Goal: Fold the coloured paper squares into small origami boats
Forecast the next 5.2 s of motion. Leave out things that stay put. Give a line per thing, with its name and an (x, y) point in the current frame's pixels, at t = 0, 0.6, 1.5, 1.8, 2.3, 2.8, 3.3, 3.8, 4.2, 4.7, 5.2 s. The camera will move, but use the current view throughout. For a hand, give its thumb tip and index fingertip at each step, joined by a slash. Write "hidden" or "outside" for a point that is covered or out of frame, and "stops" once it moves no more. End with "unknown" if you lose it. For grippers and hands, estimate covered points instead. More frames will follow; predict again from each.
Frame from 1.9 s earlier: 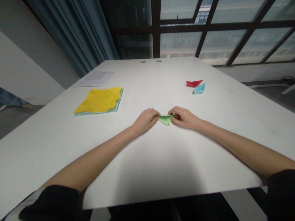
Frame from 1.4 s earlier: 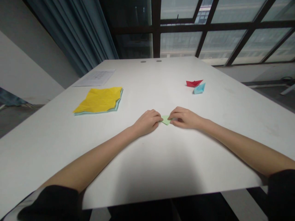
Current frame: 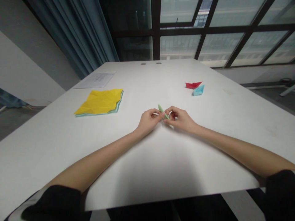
green origami paper boat: (164, 113) (165, 114) (164, 119) (164, 119) (165, 120) (166, 117) (166, 112) (164, 113) (168, 120) (168, 120) (183, 108)
left hand: (165, 114)/(162, 116) (158, 114)/(161, 111) (161, 121)/(163, 119) (161, 121)/(162, 116) (165, 115)/(165, 114) (160, 110)/(161, 110) (165, 119)/(163, 110) (165, 120)/(163, 110) (162, 118)/(163, 114) (162, 118)/(163, 118) (158, 119)/(155, 109)
right hand: (165, 121)/(167, 116) (171, 115)/(167, 109) (167, 120)/(165, 118) (168, 120)/(165, 115) (166, 115)/(166, 114) (172, 115)/(170, 116) (171, 110)/(170, 111) (170, 114)/(170, 114) (172, 118)/(170, 116) (171, 118)/(171, 119) (188, 106)/(186, 107)

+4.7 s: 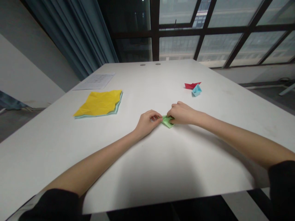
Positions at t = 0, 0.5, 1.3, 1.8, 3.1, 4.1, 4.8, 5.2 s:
green origami paper boat: (167, 122) (183, 109) (197, 95) stops
yellow paper square: (100, 103) (100, 103) (100, 103) (100, 103) (99, 100) (155, 118) (160, 115) (160, 114)
left hand: (162, 119)/(162, 119) (157, 120)/(155, 110) unknown
right hand: (171, 119)/(171, 120) (188, 107)/(185, 108) (201, 96)/(199, 95) (178, 108)/(174, 98) (173, 123)/(168, 109) (171, 120)/(165, 112) (174, 114)/(174, 108) (175, 112)/(176, 110)

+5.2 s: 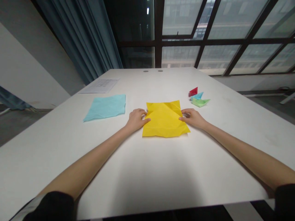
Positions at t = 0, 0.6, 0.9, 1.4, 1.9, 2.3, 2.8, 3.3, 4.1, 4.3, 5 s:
yellow paper square: (165, 119) (166, 124) (165, 125) (167, 127) (167, 126) (166, 126) (165, 126) (165, 129) (169, 125) (167, 122) (166, 119)
left hand: (150, 118)/(147, 115) (145, 118)/(149, 119) (145, 117)/(151, 119) (166, 130)/(165, 119) (161, 133)/(158, 118) (158, 138)/(156, 118) (155, 125)/(156, 124) (156, 115)/(157, 112) (157, 130)/(160, 126) (153, 124)/(149, 113) (149, 121)/(149, 114)
right hand: (179, 118)/(179, 116) (183, 118)/(180, 118) (184, 116)/(177, 118) (170, 130)/(166, 118) (175, 132)/(171, 118) (180, 138)/(171, 118) (179, 137)/(171, 122) (177, 120)/(173, 119) (180, 118)/(181, 112) (179, 119)/(182, 111) (180, 120)/(181, 108)

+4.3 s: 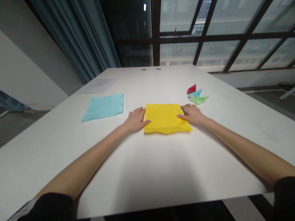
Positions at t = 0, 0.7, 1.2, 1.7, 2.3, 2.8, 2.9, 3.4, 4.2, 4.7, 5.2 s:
left hand: (151, 121)/(147, 110) (147, 118)/(147, 111) (144, 116)/(147, 116) (150, 116)/(154, 115) (161, 128)/(160, 116) (158, 132)/(156, 115) (158, 133)/(156, 115) (150, 111)/(147, 101) (146, 120)/(146, 113) (139, 118)/(143, 119) (160, 120)/(159, 114)
right hand: (177, 116)/(180, 108) (178, 117)/(179, 105) (181, 114)/(177, 113) (180, 114)/(172, 116) (170, 130)/(165, 116) (173, 133)/(167, 121) (173, 130)/(168, 125) (176, 110)/(174, 112) (181, 120)/(178, 112) (186, 116)/(180, 116) (174, 118)/(169, 114)

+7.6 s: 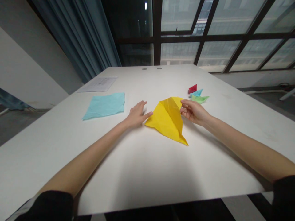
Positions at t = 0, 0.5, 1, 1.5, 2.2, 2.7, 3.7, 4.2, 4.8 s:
yellow paper square: (168, 118) (166, 118) (165, 119) (166, 116) (167, 123) (166, 125) (167, 125) (171, 111) (167, 111)
left hand: (152, 113)/(148, 103) (147, 121)/(147, 112) (145, 118)/(148, 109) (144, 116)/(145, 115) (158, 116)/(158, 111) (160, 126)/(156, 112) (151, 113)/(152, 112) (151, 108)/(144, 100) (153, 112)/(154, 105)
right hand: (180, 102)/(181, 103) (187, 110)/(186, 108) (183, 115)/(179, 107) (184, 114)/(182, 114) (174, 117)/(169, 113) (174, 133)/(167, 114) (176, 118)/(177, 118) (185, 97)/(184, 99) (184, 100)/(182, 98)

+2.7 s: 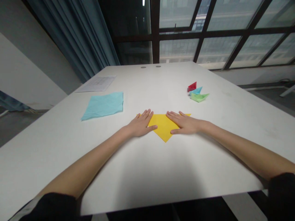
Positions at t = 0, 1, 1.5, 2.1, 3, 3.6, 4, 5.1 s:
yellow paper square: (164, 125) (165, 126) (169, 112) (165, 111) (164, 111) (162, 110) (162, 112) (169, 109)
left hand: (157, 127)/(154, 112) (149, 114)/(150, 113) (148, 109)/(141, 101) (150, 113)/(151, 106) (150, 112)/(151, 104) (151, 111)/(150, 100) (152, 112)/(151, 102) (144, 103)/(147, 98)
right hand: (171, 134)/(165, 115) (173, 119)/(174, 119) (182, 97)/(182, 100) (182, 100)/(180, 98) (178, 107)/(176, 100) (176, 109)/(176, 102) (174, 111)/(172, 104) (181, 102)/(181, 98)

